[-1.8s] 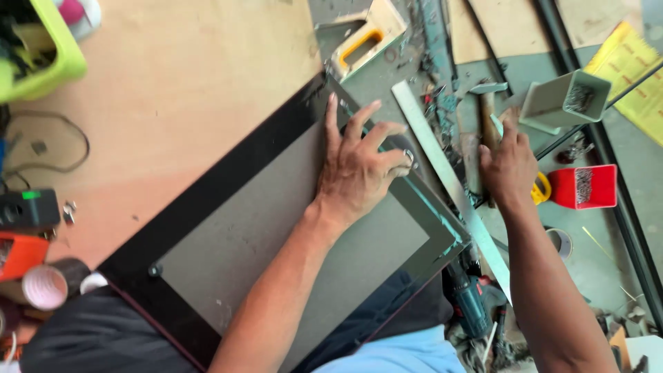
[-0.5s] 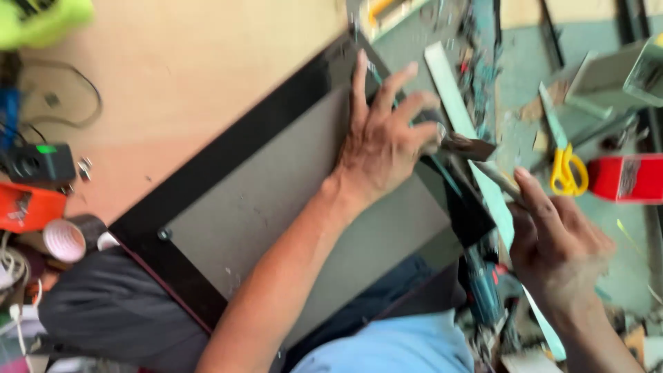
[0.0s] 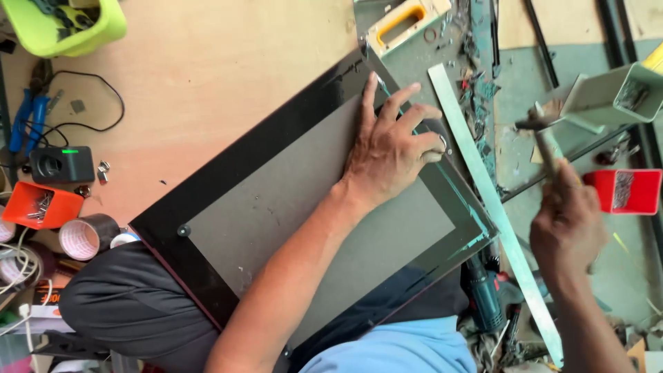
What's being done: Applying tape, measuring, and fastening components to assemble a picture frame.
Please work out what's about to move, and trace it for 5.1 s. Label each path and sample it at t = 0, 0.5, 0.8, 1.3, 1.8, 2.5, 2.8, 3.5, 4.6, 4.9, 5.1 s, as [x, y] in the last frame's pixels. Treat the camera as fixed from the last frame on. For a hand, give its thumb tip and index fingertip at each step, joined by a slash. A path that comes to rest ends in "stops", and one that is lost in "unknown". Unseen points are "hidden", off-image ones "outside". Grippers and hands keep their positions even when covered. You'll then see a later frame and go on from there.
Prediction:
black picture frame with grey backing: [314, 212] [302, 230] [321, 215] [316, 221] [310, 219] [310, 217] [310, 213] stops
wooden-handled hammer: [549, 153] [521, 162] stops
small metal hanger bracket: [441, 145] [427, 162] [438, 152] [440, 160] [434, 157] [434, 153] [430, 152] stops
left hand: [434, 156]/[434, 153] [422, 158]/[438, 157] [430, 154]/[443, 142] [435, 156]/[444, 149] [430, 155]/[440, 148] [432, 152]/[441, 148] [426, 150]/[432, 149] [428, 148]/[434, 150] [425, 147]/[436, 145] [424, 146]/[435, 139] [422, 146]/[432, 142]
right hand: [552, 193]/[557, 169] [468, 185]/[523, 141] [490, 205]/[573, 184] [449, 168]/[455, 161] [439, 166]/[439, 162] [533, 110]/[536, 109] [484, 89]/[488, 88] [468, 72]/[469, 73] [460, 99]/[464, 94] [615, 135]/[617, 124] [632, 190]/[633, 189]

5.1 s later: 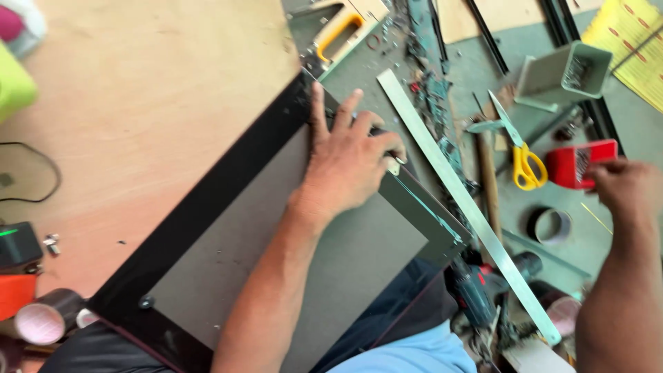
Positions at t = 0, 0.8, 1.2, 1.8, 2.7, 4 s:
right hand: [594, 168]/[596, 167] [611, 175]/[604, 175] [585, 176]/[581, 170] [415, 184]/[416, 176] [404, 182]/[409, 179] [407, 182]/[409, 176]

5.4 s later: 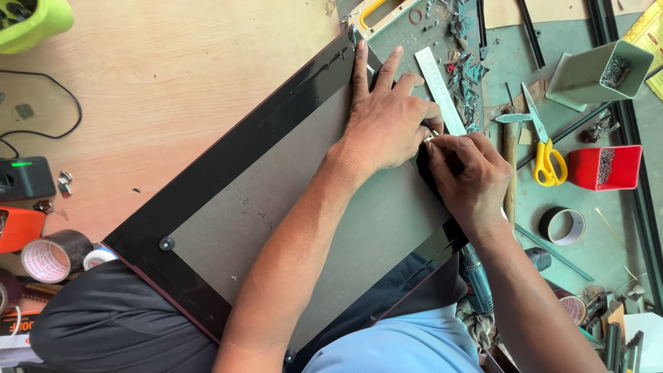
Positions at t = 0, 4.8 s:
teal and black cordless drill: [478, 280] [592, 146]
left hand: [425, 133]/[433, 130] [428, 114]/[440, 111]
right hand: [430, 147]/[436, 141] [600, 181]/[580, 149]

